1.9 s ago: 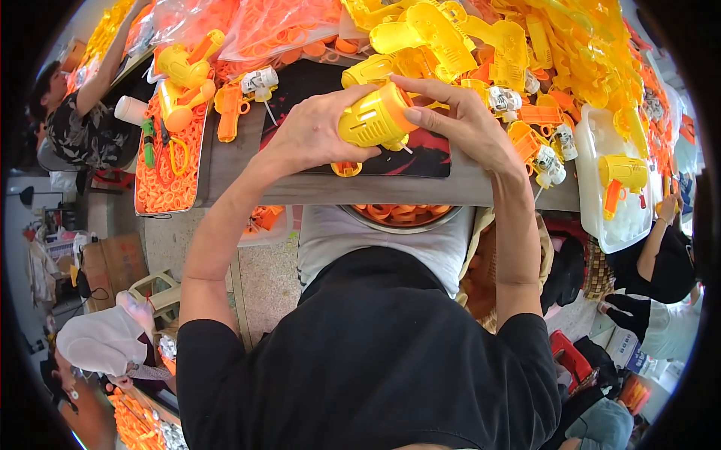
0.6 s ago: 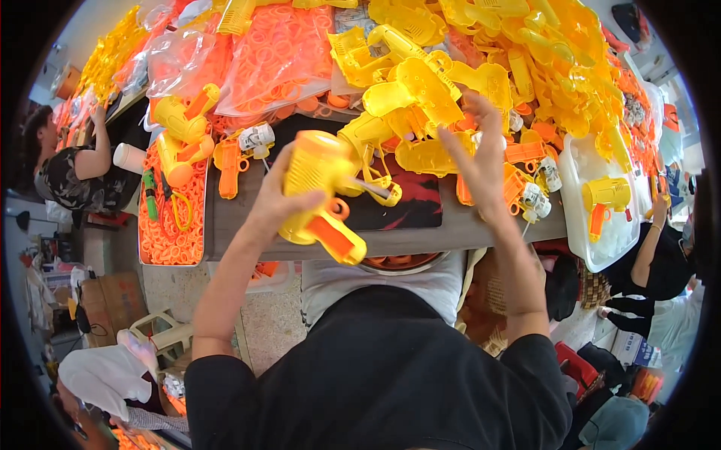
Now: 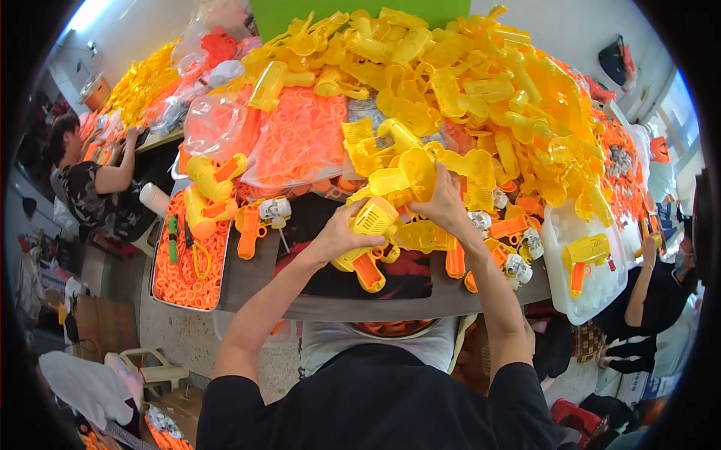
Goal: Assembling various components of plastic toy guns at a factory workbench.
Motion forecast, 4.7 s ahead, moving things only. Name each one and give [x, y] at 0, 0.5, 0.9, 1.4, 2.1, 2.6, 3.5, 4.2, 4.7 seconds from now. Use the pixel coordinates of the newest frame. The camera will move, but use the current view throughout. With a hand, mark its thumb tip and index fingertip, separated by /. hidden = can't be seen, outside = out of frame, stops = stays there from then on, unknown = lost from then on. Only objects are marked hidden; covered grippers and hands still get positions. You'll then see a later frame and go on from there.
yellow toy gun with orange nozzle: [366, 234] [385, 209] [380, 76] [291, 112] [307, 147] [327, 151] [275, 216] [291, 285] [283, 278]
bunch of yellow shell halves: [403, 178] [427, 162] [438, 52] hidden hidden hidden hidden hidden hidden
yellow vented shell half with open handle frame: [364, 218] [364, 218] [364, 218] [364, 218] [364, 218] [364, 218] [364, 218] [340, 230] [317, 221]
yellow shell half: hidden hidden hidden [420, 156] [435, 106] [448, 96] hidden hidden hidden
yellow shell half with open handle frame: hidden hidden hidden [341, 136] [341, 136] [364, 134] hidden hidden hidden
left hand: [383, 242]/[380, 204] [398, 217]/[395, 173] [394, 67]/[389, 45] [291, 90]/[293, 85] [320, 152]/[309, 126] [333, 173]/[330, 128] [281, 220]/[277, 191] [278, 275]/[295, 262] [285, 281]/[279, 255]
right hand: [408, 206]/[433, 160] [425, 183]/[446, 148] [433, 54]/[449, 26] [455, 144]/[453, 111] [466, 132]/[458, 120] [381, 146]/[375, 111] [518, 81]/[515, 71] [360, 271]/[362, 259] [405, 288]/[402, 281]

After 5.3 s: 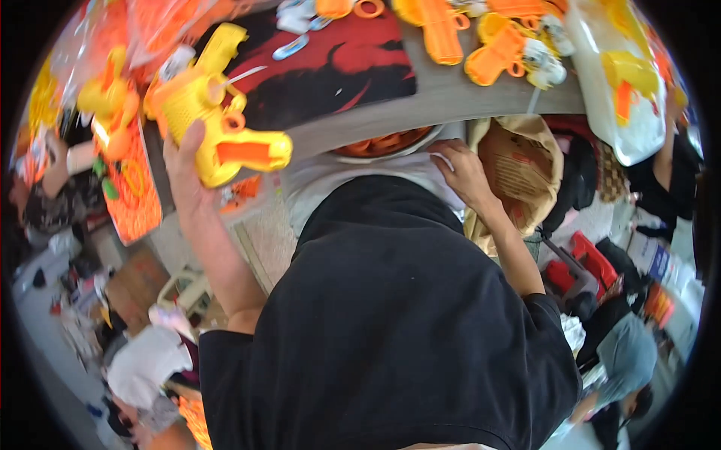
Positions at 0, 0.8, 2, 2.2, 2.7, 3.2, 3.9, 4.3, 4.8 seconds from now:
yellow toy gun with orange nozzle: [208, 124] [255, 102] [256, 119] [243, 126] [258, 58] [262, 55] [300, 82] [288, 72] [313, 72]
large orange dome cap: hidden hidden hidden hidden [326, 35] [291, 80] hidden hidden hidden
left hand: [199, 123]/[196, 98] [274, 121]/[223, 73] [189, 117]/[237, 73] [172, 133]/[222, 84] [213, 60]/[213, 42] [281, 59]/[231, 42] [298, 94]/[278, 37] [311, 87]/[269, 52] [330, 88]/[292, 45]
right hand: [436, 160]/[432, 151] [430, 126]/[416, 113] outside outside [333, 49]/[333, 30] [292, 93]/[290, 39] [341, 85]/[331, 39] [488, 2]/outside outside

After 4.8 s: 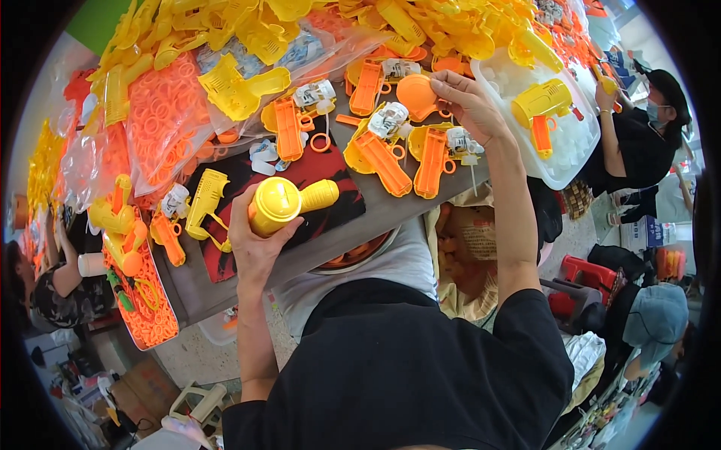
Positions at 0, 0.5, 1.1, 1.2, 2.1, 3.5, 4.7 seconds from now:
yellow toy gun with orange nozzle: [282, 202] [280, 208] [273, 212] [273, 212] [273, 212] [293, 206] [241, 230]
large orange dome cap: [416, 93] [358, 177] hidden hidden hidden [280, 207] hidden
left hand: [297, 219]/[261, 188] [328, 208]/[288, 170] [303, 360]/[305, 358] [307, 357]/[310, 357] [242, 251]/[215, 232] [310, 221]/[274, 181] [234, 229]/[209, 206]
right hand: [433, 81]/[424, 85] [400, 145]/[387, 142] [297, 308]/[291, 304] [298, 313]/[293, 308] [349, 273]/[340, 264] [296, 171]/[288, 166] [229, 139]/[239, 136]

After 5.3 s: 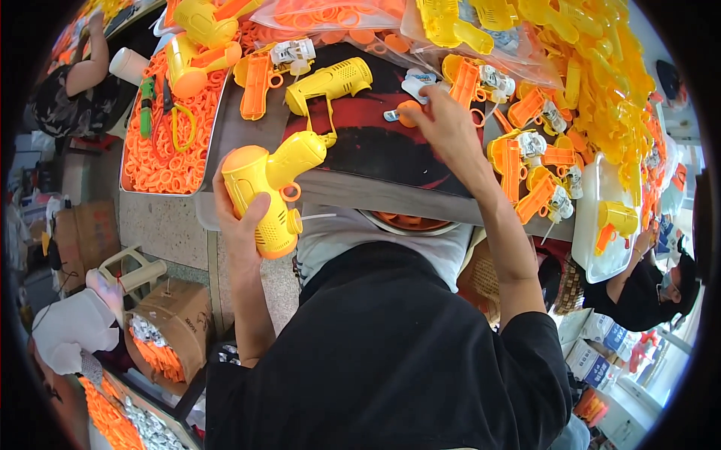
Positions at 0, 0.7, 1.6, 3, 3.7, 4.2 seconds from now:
yellow toy gun with orange nozzle: [268, 197] [363, 146] [380, 171] [399, 156] [395, 136] [375, 126]
large orange dome cap: [242, 161] [367, 133] [384, 132] hidden hidden hidden
small orange end cap: [410, 112] [439, 132] [453, 157] hidden [429, 214] [405, 210]
orange plastic ring: [477, 117] [477, 117] [477, 117] [485, 141] [419, 140] hidden
left hand: [269, 194]/[242, 155] [379, 176]/[339, 110] [403, 185]/[370, 110] [433, 159]/[396, 96] [431, 144]/[393, 80] [405, 118]/[372, 80]
right hand: [410, 107]/[421, 95] [447, 99]/[426, 132] [446, 94]/[402, 98] [488, 147]/[478, 120] [411, 157]/[423, 120] [407, 133]/[399, 107]

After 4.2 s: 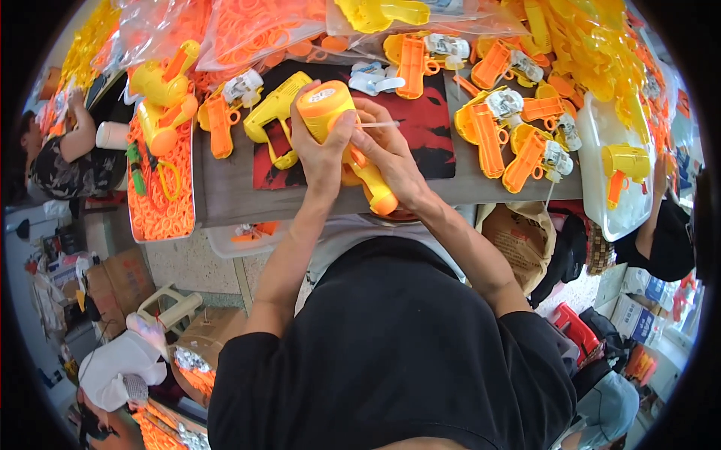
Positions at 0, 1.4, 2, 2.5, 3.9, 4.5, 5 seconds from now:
yellow toy gun with orange nozzle: [336, 129] [381, 138] [387, 147] [389, 132] [373, 133] stops
yellow shell half with solid handle: [377, 11] [377, 11] [377, 11] [377, 11] outside hidden hidden
small orange end cap: [384, 205] [369, 213] [359, 209] [360, 196] [346, 193] stops
orange and yellow gun half with white motor: [417, 60] [417, 60] [417, 60] [417, 60] [433, 69] [428, 71] [425, 72]
clear bag of blue stickers: [439, 0] [439, 0] [439, 0] [439, 0] [439, 0] outside outside
left hand: [356, 116]/[320, 87] [385, 160]/[377, 109] [371, 166]/[371, 122] [371, 150]/[361, 110] outside [393, 13]/[400, 5] [404, 18]/[405, 2]
right hand: [360, 130]/[352, 105] [429, 166]/[427, 158] [473, 112]/[476, 105] [448, 58]/[457, 37] [465, 88]/[467, 54] [445, 49]/[444, 42] [460, 35]/[458, 23]

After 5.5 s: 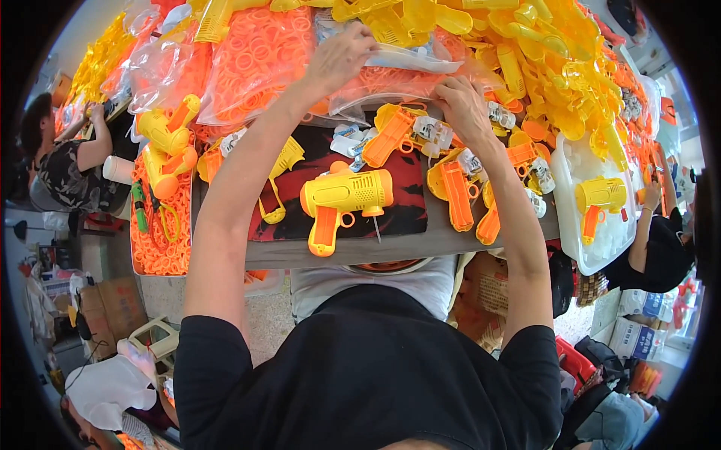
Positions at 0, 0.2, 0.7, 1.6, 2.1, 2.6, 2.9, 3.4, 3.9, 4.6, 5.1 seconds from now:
yellow toy gun with orange nozzle: [344, 195] [344, 195] [344, 195] [344, 195] [352, 204] [356, 202] [350, 199] [347, 200] [377, 192] [376, 194] [368, 194]
large orange dome cap: hidden hidden hidden hidden [330, 203] [319, 210] [314, 206] hidden hidden hidden hidden
small orange end cap: [321, 250] [321, 250] [321, 250] [321, 250] [350, 259] [338, 263] [328, 260] [326, 255] [352, 250] stops
orange plastic ring: [373, 211] [373, 211] [373, 211] [373, 211] [380, 213] [386, 215] [380, 211] [375, 211] [401, 210] hidden hidden
clear bag of blue stickers: [394, 51] [393, 48] [413, 43] [388, 82] stops
thin orange trim piece: hidden hidden hidden [414, 98] [349, 198] [352, 198] [346, 195] [338, 195] [368, 187] hidden hidden
blue oval sticker: hidden hidden hidden hidden hidden hidden [361, 129] [356, 161] [408, 174] [372, 188] [360, 190]
left hand: [368, 55]/[370, 52] [361, 61]/[374, 55] [372, 39]/[369, 33] [328, 206]/[319, 168] [351, 210]/[341, 184] [336, 207]/[332, 190] [332, 200]/[321, 181] [336, 176]/[338, 152] [358, 198]/[356, 177] stops
right hand: [438, 100]/[437, 93] [439, 69]/[439, 64] [423, 82]/[407, 66] [419, 96]/[416, 93] [357, 191]/[360, 184] [366, 119]/[372, 113] [361, 124]/[370, 116] [376, 155]/[366, 156] [420, 171]/[429, 171] [388, 184]/[390, 173] [393, 200]/[371, 186]

